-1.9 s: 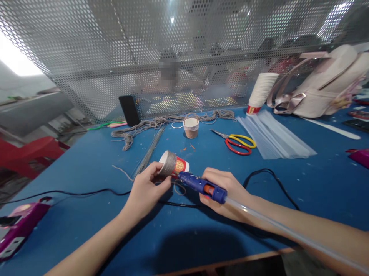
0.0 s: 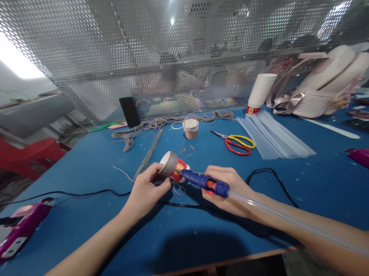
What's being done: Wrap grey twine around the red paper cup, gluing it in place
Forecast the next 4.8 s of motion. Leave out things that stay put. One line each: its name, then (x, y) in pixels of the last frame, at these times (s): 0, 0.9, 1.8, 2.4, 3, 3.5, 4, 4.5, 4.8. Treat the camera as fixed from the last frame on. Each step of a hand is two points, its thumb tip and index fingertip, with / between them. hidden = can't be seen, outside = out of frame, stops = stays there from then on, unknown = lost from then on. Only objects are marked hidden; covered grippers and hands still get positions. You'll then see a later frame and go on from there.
red paper cup wrapped in twine: (174, 166) (174, 169) (174, 170) (175, 172) (177, 167) (176, 168) (169, 165) (168, 162) (160, 157)
blue hot glue gun: (206, 182) (209, 176) (211, 175) (212, 167) (204, 188) (208, 182) (208, 171) (224, 169) (224, 169)
grey twine strand: (178, 189) (178, 189) (178, 190) (179, 190) (178, 190) (178, 189) (177, 189) (176, 189) (172, 183)
left hand: (169, 179)/(170, 175) (168, 180)/(169, 177) (167, 180)/(169, 178) (166, 181)/(167, 179) (171, 180)/(172, 177) (171, 179)/(170, 177) (166, 174)/(165, 170) (164, 172)/(163, 169) (157, 175)/(158, 171)
right hand: (204, 189)/(209, 191) (206, 183)/(215, 189) (208, 182)/(213, 187) (209, 178)/(220, 181) (203, 197)/(214, 198) (204, 190)/(214, 192) (222, 174)/(215, 172) (203, 174)/(194, 170) (166, 184)/(165, 170)

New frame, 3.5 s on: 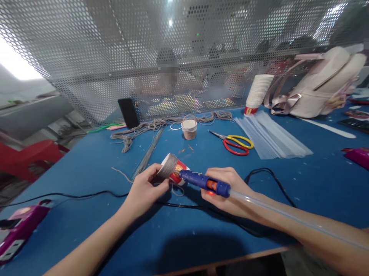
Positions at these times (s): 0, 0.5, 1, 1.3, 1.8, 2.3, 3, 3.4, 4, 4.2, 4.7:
red paper cup wrapped in twine: (174, 169) (168, 166) (167, 163) (159, 158) (162, 163) (170, 176) stops
blue hot glue gun: (205, 182) (206, 172) (223, 169) stops
grey twine strand: (176, 190) (175, 190) (175, 190) (170, 184) (168, 177) (171, 175) stops
left hand: (169, 180)/(169, 178) (165, 175)/(164, 171) (163, 173)/(161, 170) (156, 176)/(156, 172) (161, 175)/(163, 164) (169, 179)/(173, 166) (169, 180)/(173, 172) (168, 181)/(172, 176) (169, 180)/(166, 183) (170, 181)/(166, 184) (169, 181)/(163, 187)
right hand: (202, 191)/(212, 192) (220, 175)/(213, 172) (201, 175)/(193, 171) (164, 185)/(163, 171) (172, 179)/(168, 179) (173, 174)/(173, 179) (177, 173)/(177, 179) (177, 173)/(178, 179) stops

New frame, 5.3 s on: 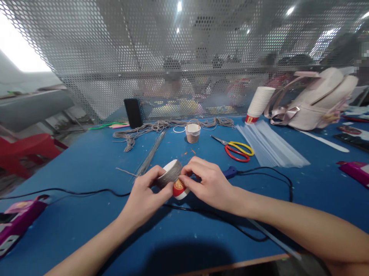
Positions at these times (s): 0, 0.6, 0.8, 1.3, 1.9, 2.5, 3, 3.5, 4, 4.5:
right hand: (183, 175)/(185, 182) (183, 175)/(184, 181) (182, 174)/(183, 180) (183, 174)/(185, 179) (183, 171)/(185, 177) (184, 169)/(185, 175) (186, 175)/(183, 175) (185, 175)/(186, 177) (182, 176)/(186, 176) (181, 179)/(183, 163)

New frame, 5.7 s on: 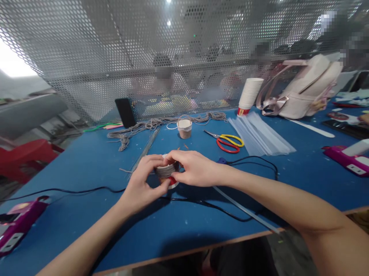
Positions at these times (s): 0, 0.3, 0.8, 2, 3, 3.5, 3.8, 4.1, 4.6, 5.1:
red paper cup wrapped in twine: (167, 172) (164, 168) (164, 168) (163, 170) (160, 163) (164, 165) stops
blue hot glue gun: (221, 162) (221, 162) (221, 162) (221, 162) (221, 162) (201, 170) (202, 155) (195, 169) (195, 175) (193, 177)
grey twine strand: (170, 175) (168, 174) (168, 169) (169, 170) (163, 192) stops
left hand: (166, 177)/(167, 167) (165, 175)/(167, 169) (163, 174)/(159, 178) (161, 174)/(156, 180) (155, 169)/(151, 173) (159, 170)/(156, 174) (158, 169)/(156, 174) (159, 170)/(156, 175) (160, 170)/(157, 176) (162, 171)/(161, 176)
right hand: (174, 175)/(166, 169) (172, 174)/(163, 170) (174, 169)/(166, 165) (173, 171)/(173, 176) (181, 275)/(182, 269) (217, 171)/(203, 167) (207, 167)/(199, 156) (195, 180)/(189, 178) (189, 184)/(194, 186) (189, 185)/(195, 188)

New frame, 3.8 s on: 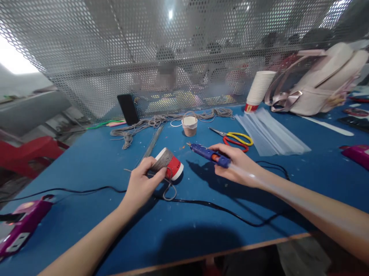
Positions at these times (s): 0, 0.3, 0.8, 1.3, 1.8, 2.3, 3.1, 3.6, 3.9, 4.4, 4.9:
blue hot glue gun: (210, 155) (204, 171) (203, 177) (201, 179) (200, 182) (204, 179) (206, 177) (207, 175) (208, 175) (209, 173) (210, 172)
left hand: (164, 169)/(161, 174) (165, 170)/(161, 175) (166, 170)/(162, 177) (168, 172)/(166, 177) (168, 172)/(165, 177) (168, 173)/(165, 177) (167, 175)/(168, 174) stops
right hand: (216, 168)/(207, 156) (203, 182)/(197, 180) (197, 186)/(202, 188) (197, 187)/(203, 190) (199, 190)/(203, 193) (199, 185)/(207, 191) (200, 185)/(210, 190) (200, 183)/(212, 188) (201, 183)/(213, 189) (202, 181)/(213, 188) (203, 180)/(215, 186)

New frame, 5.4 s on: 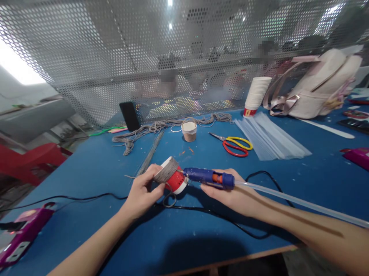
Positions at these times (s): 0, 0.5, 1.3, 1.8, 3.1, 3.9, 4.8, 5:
red paper cup wrapped in twine: (172, 176) (172, 176) (170, 177) (164, 165) (163, 168) (160, 169) (176, 174) (175, 177)
blue hot glue gun: (210, 177) (211, 177) (214, 175) (211, 180) (228, 173) stops
grey twine strand: (170, 199) (169, 200) (168, 201) (168, 195) (171, 177) (174, 183) (180, 172) (179, 174)
left hand: (165, 183)/(166, 184) (165, 183)/(166, 184) (160, 184)/(162, 183) (157, 174)/(157, 175) (159, 178)/(158, 183) (163, 182)/(163, 186) (173, 176)/(173, 181) (173, 178)/(171, 183)
right hand: (203, 187)/(215, 192) (202, 187)/(215, 192) (206, 183)/(214, 188) (225, 177)/(217, 177) (171, 178)/(168, 180) (182, 187)/(177, 188) (183, 171)/(180, 176) (183, 173)/(182, 179)

